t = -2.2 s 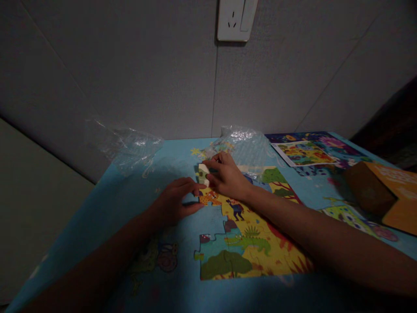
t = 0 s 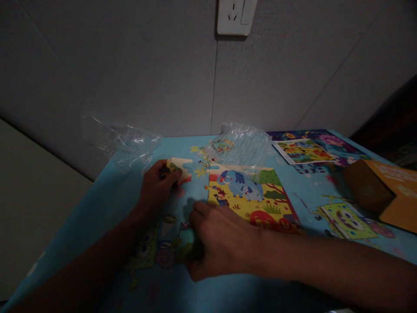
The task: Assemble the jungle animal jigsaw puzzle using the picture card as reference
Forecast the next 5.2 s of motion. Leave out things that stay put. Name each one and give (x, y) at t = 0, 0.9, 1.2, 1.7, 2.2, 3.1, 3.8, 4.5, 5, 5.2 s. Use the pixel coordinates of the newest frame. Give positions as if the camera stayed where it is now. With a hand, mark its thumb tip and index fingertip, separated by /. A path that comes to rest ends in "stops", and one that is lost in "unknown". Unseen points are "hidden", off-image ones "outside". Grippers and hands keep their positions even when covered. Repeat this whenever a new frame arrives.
jungle animal jigsaw puzzle: (251, 209) (253, 209) (253, 209) (258, 198) (250, 194) (248, 201) (249, 205) (249, 206) (246, 232) (246, 232)
stack of jigsaw pieces: (178, 170) (183, 185) (183, 186) (191, 197) (183, 189) (183, 188) (189, 199) (182, 197) (193, 194) (192, 197)
left hand: (184, 171)/(179, 168) (186, 185)/(188, 170) (185, 188)/(191, 173) (193, 200)/(197, 180) (180, 188)/(187, 172) (178, 186)/(184, 171) (194, 207)/(196, 191) (178, 193)/(180, 179) (192, 185)/(196, 179) (195, 177)/(203, 185)
right hand: (186, 272)/(195, 232) (188, 260)/(194, 224) (184, 241)/(192, 210) (192, 222)/(205, 192) (207, 236)/(207, 213) (188, 233)/(192, 205) (200, 217)/(195, 188) (200, 205)/(197, 186) (202, 184)/(204, 173) (199, 190)/(201, 168)

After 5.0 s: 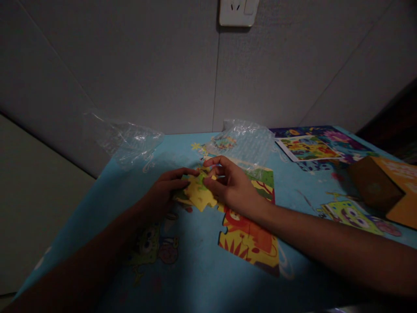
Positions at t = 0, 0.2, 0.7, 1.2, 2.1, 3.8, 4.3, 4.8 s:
jungle animal jigsaw puzzle: (248, 228) (248, 228) (239, 188) (238, 185) (226, 180) (224, 177) (222, 175) (220, 175)
stack of jigsaw pieces: (194, 190) (194, 193) (182, 184) (180, 181) (190, 182) (184, 182) (181, 181) (178, 179)
left hand: (193, 181)/(198, 176) (197, 173)/(204, 182) (188, 173)/(191, 167) (185, 172)/(189, 166) (197, 178)/(196, 172) unknown
right hand: (203, 180)/(206, 169) (200, 185)/(202, 164) (255, 251)/(217, 226) (232, 252)/(216, 222) (201, 184)/(203, 186) (201, 189)/(197, 182) (233, 236)/(218, 201) (211, 210)/(212, 184)

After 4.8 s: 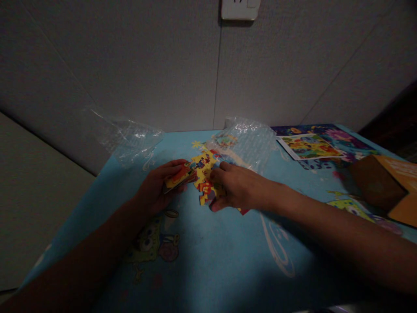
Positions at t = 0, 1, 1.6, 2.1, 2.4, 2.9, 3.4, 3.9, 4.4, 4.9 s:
jungle animal jigsaw puzzle: (222, 172) (235, 193) (235, 193) (223, 178) (219, 194) (227, 226) (229, 229) (231, 232) (232, 234) (234, 239)
stack of jigsaw pieces: (179, 177) (191, 181) (196, 188) (172, 167) (166, 164) (173, 166) (178, 169) (180, 171) stops
left hand: (184, 167)/(186, 162) (197, 169)/(194, 169) (206, 183)/(202, 175) (174, 159)/(172, 155) (167, 155)/(165, 154) (176, 159)/(169, 155) (182, 163)/(174, 157) (186, 166)/(178, 160) stops
right hand: (212, 208)/(213, 182) (207, 163)/(211, 169) (201, 168)/(211, 183) (214, 168)/(222, 151) (220, 189)/(207, 163) (205, 193)/(199, 179) (192, 195)/(204, 187) (196, 190)/(200, 188) (190, 202)/(201, 198) (186, 212)/(199, 202)

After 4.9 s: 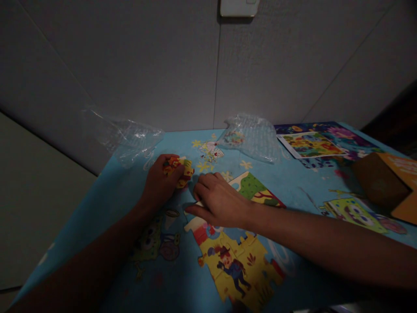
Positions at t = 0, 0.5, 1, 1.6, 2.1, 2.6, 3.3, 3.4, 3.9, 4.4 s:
jungle animal jigsaw puzzle: (235, 239) (233, 234) (230, 215) (256, 189) (250, 213) stops
stack of jigsaw pieces: (181, 171) (182, 172) (185, 176) (197, 184) (193, 180) (186, 170) (193, 180) (187, 173) (182, 173) (182, 174)
jigsaw piece with explorer's head: hidden hidden (211, 230) (207, 224) (206, 229) (206, 229) (206, 229) (206, 229) (206, 217) (226, 295)
left hand: (185, 165)/(178, 160) (185, 165)/(179, 160) (193, 166)/(188, 160) (205, 182)/(201, 171) (204, 183)/(198, 170) (185, 164)/(174, 154) (202, 172)/(196, 167) (194, 167)/(187, 162) (180, 160)/(180, 157) (181, 159)/(181, 156)
right hand: (186, 212)/(199, 202) (188, 200)/(196, 200) (200, 172)/(206, 178) (210, 160)/(211, 166) (211, 157)/(206, 152) (198, 180)/(216, 177) (198, 170)/(208, 176) (198, 193)/(209, 179) (211, 223)/(205, 206) (250, 293)/(239, 296)

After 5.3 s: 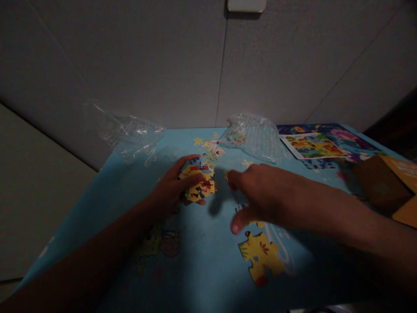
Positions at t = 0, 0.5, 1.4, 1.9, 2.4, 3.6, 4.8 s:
stack of jigsaw pieces: (197, 181) (199, 181) (225, 147) (262, 136) (265, 127) (253, 205) (226, 169)
clear plastic bag with print: (253, 136) (253, 136) (253, 136) (243, 135) (240, 138) (222, 147) (205, 150)
yellow jigsaw section with explorer's body: (261, 254) (242, 257) hidden hidden hidden hidden hidden
left hand: (206, 176)/(199, 159) (200, 168)/(199, 161) (201, 170)/(191, 150) (202, 171)/(193, 155) (201, 171)/(195, 158) (199, 184)/(205, 175) (192, 173)/(193, 175)
right hand: (228, 232)/(233, 202) (241, 245)/(233, 248) (224, 147)/(227, 144) (255, 137)/(260, 138) (258, 126)/(261, 126) (248, 209)/(219, 185) (217, 162)/(210, 160)

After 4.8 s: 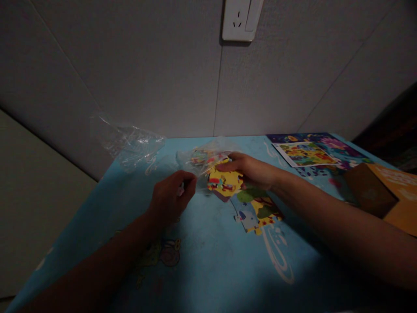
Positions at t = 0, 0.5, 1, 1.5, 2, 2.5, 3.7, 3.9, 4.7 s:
jungle animal jigsaw puzzle: (255, 210) (255, 210) (255, 210) (252, 220) (251, 225) (250, 230) (233, 228) (231, 227) (235, 231)
stack of jigsaw pieces: (225, 178) (209, 162) (203, 161) stops
clear plastic bag with print: (205, 160) (209, 168) (199, 164) (202, 162) stops
green treetop jigsaw pieces: hidden hidden hidden hidden hidden (219, 197) (210, 183) (211, 185) hidden
left hand: (192, 181)/(194, 184) (211, 207)/(214, 206) (193, 188)/(194, 175) (209, 214)/(218, 210) (225, 226)/(220, 205) (218, 205)/(214, 209) (204, 191)/(202, 198) (206, 192)/(204, 198) unknown
right hand: (216, 171)/(209, 169) (216, 163)/(217, 163) (254, 193)/(252, 181) (221, 188)/(235, 181) (221, 181)/(232, 186) (220, 187)/(226, 188) (225, 240)/(232, 223) (227, 233)/(228, 214) (227, 221)/(232, 209)

